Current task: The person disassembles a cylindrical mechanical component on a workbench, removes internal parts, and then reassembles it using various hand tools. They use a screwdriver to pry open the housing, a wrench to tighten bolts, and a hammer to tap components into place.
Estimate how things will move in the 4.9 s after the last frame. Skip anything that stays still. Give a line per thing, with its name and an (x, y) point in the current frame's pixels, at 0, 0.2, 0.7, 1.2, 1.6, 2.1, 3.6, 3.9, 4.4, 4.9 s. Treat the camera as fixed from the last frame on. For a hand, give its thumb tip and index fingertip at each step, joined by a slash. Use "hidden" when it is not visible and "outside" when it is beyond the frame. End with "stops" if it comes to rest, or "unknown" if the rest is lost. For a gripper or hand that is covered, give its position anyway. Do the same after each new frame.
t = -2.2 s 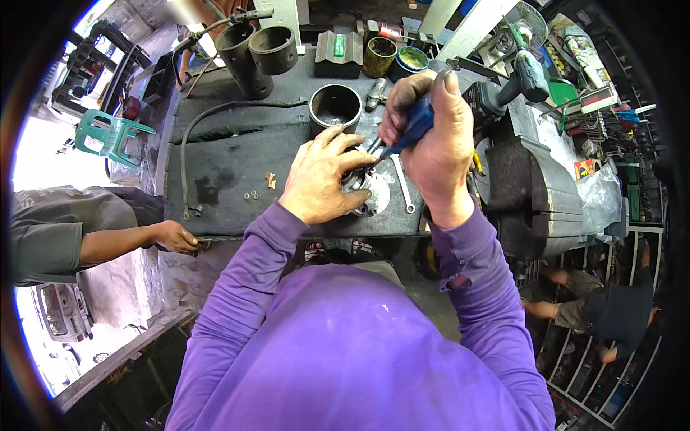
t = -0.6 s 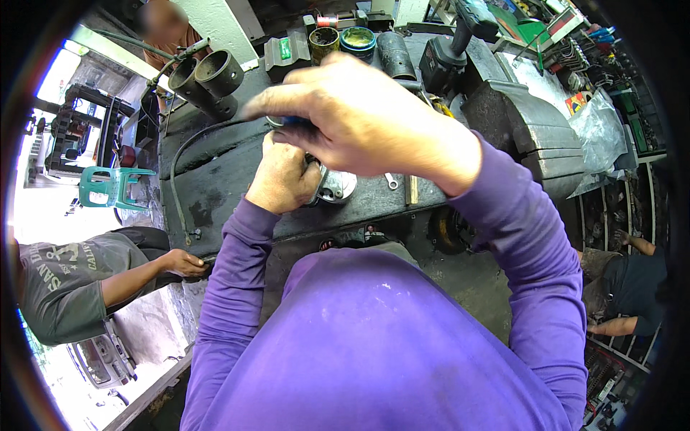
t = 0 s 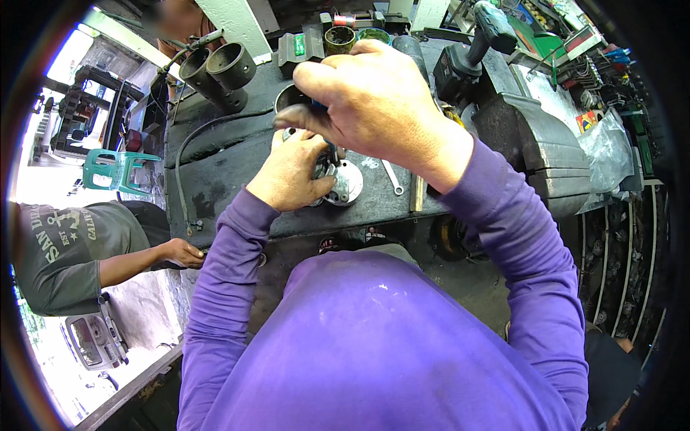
blue-handled screwdriver: (304, 121) (306, 120) (311, 126) (359, 168) (360, 177) (326, 194) (339, 191) (346, 190) (329, 186) (348, 169)
starter motor with silver flanged housing: (332, 178) (331, 176) (331, 179) (319, 175) (309, 158) (310, 156) (311, 154) (309, 154) stops
left hand: (328, 180)/(336, 142) (328, 187)/(341, 142) (330, 188)/(328, 141) (343, 202)/(349, 181) (359, 203)/(357, 186) (349, 198)/(358, 183) (348, 200)/(358, 190) (349, 203)/(360, 182) (346, 198)/(355, 190) (347, 196)/(355, 182)
right hand: (311, 106)/(300, 82) (303, 130)/(265, 102) (317, 119)/(331, 84) (368, 148)/(384, 119) (364, 179)/(384, 153) (358, 194)/(344, 176) (366, 208)/(342, 162) (366, 216)/(353, 172) (352, 180)/(326, 144) (360, 182)/(355, 148)

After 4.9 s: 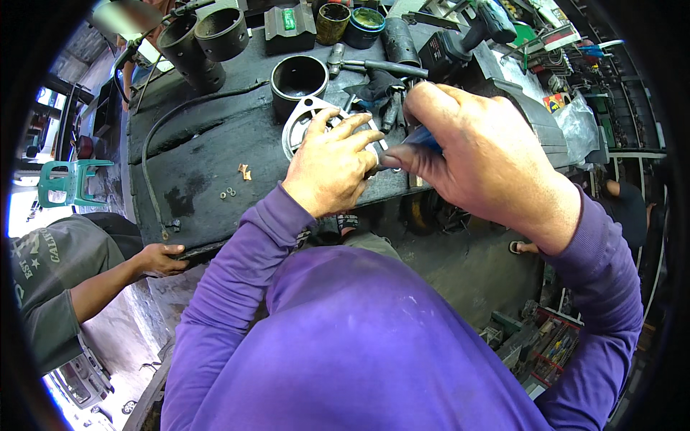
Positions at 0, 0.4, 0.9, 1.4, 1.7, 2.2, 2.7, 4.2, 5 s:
blue-handled screwdriver: (415, 141) (414, 142) (427, 148) (396, 151) (403, 141) (403, 141) (403, 141) (389, 185) (481, 153)
starter motor with silver flanged housing: (313, 130) (313, 131) (318, 132) (336, 152) (327, 150) (319, 143) (323, 142) (332, 149) (322, 149)
left hand: (362, 174)/(369, 159) (357, 171)/(375, 147) (348, 177)/(365, 156) (315, 161)/(335, 100) (313, 158)/(321, 106) (296, 146)/(300, 97) (303, 143)/(296, 97) (371, 177)/(366, 162) (378, 179)/(371, 160)
right hand: (421, 155)/(423, 121) (412, 156)/(398, 105) (402, 154)/(406, 114) (395, 120)/(407, 114) (330, 188)/(349, 137) (322, 177)/(344, 132) (342, 170)/(351, 164) (388, 138)/(398, 126) (524, 147)/(424, 160)

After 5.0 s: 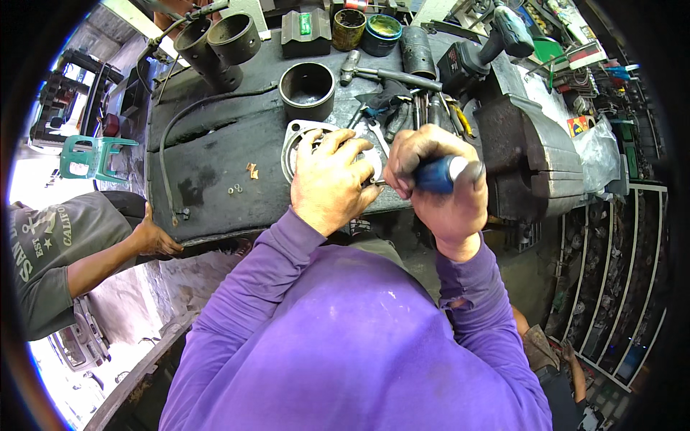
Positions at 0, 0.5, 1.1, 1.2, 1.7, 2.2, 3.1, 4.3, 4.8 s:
blue-handled screwdriver: (434, 175) (412, 137) (410, 153) (390, 168) (386, 168) (387, 163) hidden hidden (418, 172)
starter motor with silver flanged housing: (320, 153) (320, 148) (322, 148) (321, 148) (323, 147) (324, 148) (323, 117) (319, 103) (335, 138)
left hand: (374, 186)/(368, 168) (373, 178)/(370, 159) (369, 178)/(372, 164) (368, 178)/(371, 164) (367, 180)/(373, 166) (373, 181)/(371, 161) (358, 176)/(370, 147) (369, 167)/(372, 137) (346, 188)/(349, 172)
right hand: (495, 169)/(401, 175) (408, 145)/(395, 88) (415, 159)/(429, 127) (397, 173)/(407, 141) (417, 178)/(421, 150) (409, 156)/(434, 131) (337, 107)/(329, 123) (309, 146)/(325, 139) (405, 120)/(404, 121)

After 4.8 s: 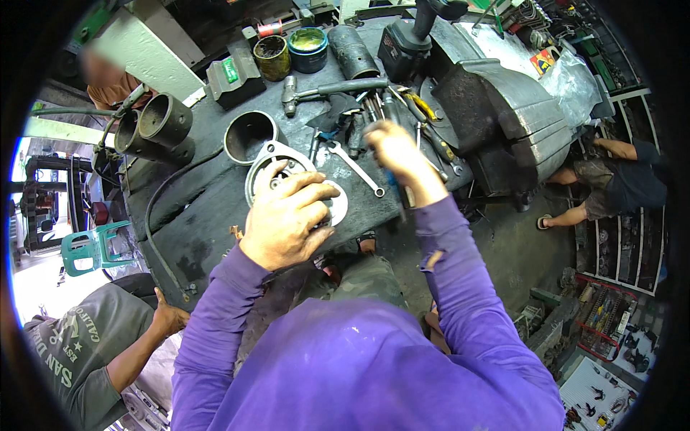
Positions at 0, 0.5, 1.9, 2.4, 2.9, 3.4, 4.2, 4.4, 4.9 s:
blue-handled screwdriver: (395, 183) (335, 174) stops
starter motor with silver flanged housing: (295, 189) (288, 207) (292, 200) (304, 197) (305, 200) (284, 201) (249, 241) (238, 257) (232, 253)
left hand: (325, 233)/(321, 219) (330, 218)/(320, 210) (328, 211)/(321, 203) (319, 218)/(312, 211) (312, 213)/(279, 195) (252, 185)/(217, 190) (209, 232)/(186, 239) (189, 243)/(171, 241) (189, 238)/(173, 238)
right hand: (363, 134)/(364, 133) (359, 165)/(363, 159) (466, 163)/(469, 153) (467, 221)/(461, 214) (533, 232)/(505, 205) (559, 46)/(558, 47) (544, 16)/(547, 14) (543, 13)/(546, 13) (585, 29)/(579, 24)

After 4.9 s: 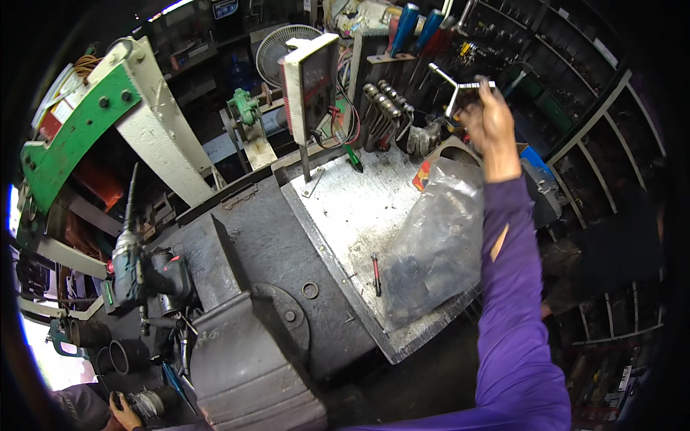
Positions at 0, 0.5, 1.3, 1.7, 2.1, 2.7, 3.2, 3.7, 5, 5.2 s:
starter motor with silver flanged housing: (146, 404) (150, 395) (136, 383) (148, 378) (151, 373) (151, 368) (147, 386) (152, 373) stops
Y-shaped socket wrench: (457, 87) (228, 323) (158, 374) (146, 382) (154, 388) (154, 397) (154, 404) (137, 404) hidden hidden
left hand: (117, 391)/(110, 387) (130, 385)/(117, 378) (154, 394)/(142, 381) (167, 390)/(162, 381) (168, 387)/(166, 378) (176, 391)/(170, 379) (165, 398)/(158, 392) (172, 389)/(170, 380) stops
right hand: (482, 80)/(472, 77) (220, 299)/(199, 299) (146, 401)/(141, 390) (157, 390)/(153, 387) (159, 395)/(155, 386) (147, 406)/(139, 401) (159, 408)/(148, 399) (134, 399)/(117, 393) (160, 407)/(147, 398) (157, 399)/(153, 395)

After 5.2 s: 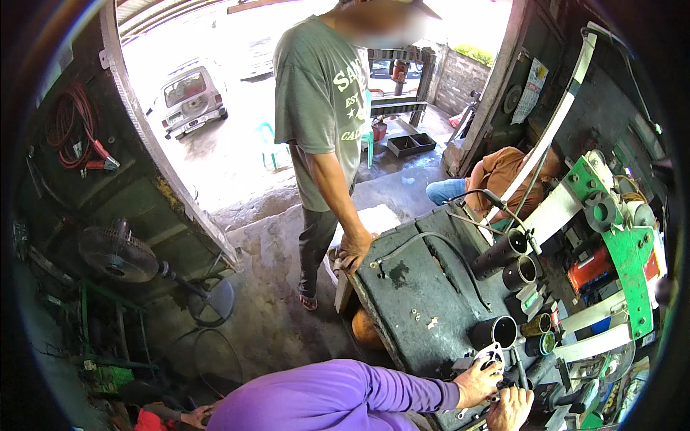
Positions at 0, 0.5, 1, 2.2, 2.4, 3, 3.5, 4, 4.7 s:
Y-shaped socket wrench: hidden hidden hidden (502, 388) (497, 383) (482, 400) (511, 401) (485, 409) (485, 407)
left hand: (486, 401)/(491, 389) (488, 402)/(493, 394) (490, 397)/(495, 387) (480, 399)/(486, 391) (477, 396)/(488, 385) (474, 397)/(487, 386) stops
right hand: (496, 400)/(502, 399) (519, 400)/(525, 377) (503, 393)/(508, 399) (504, 411)/(495, 400) (488, 402)/(498, 396) (481, 403)/(495, 396) (514, 404)/(516, 402) (486, 403)/(494, 400) (488, 409)/(495, 407)

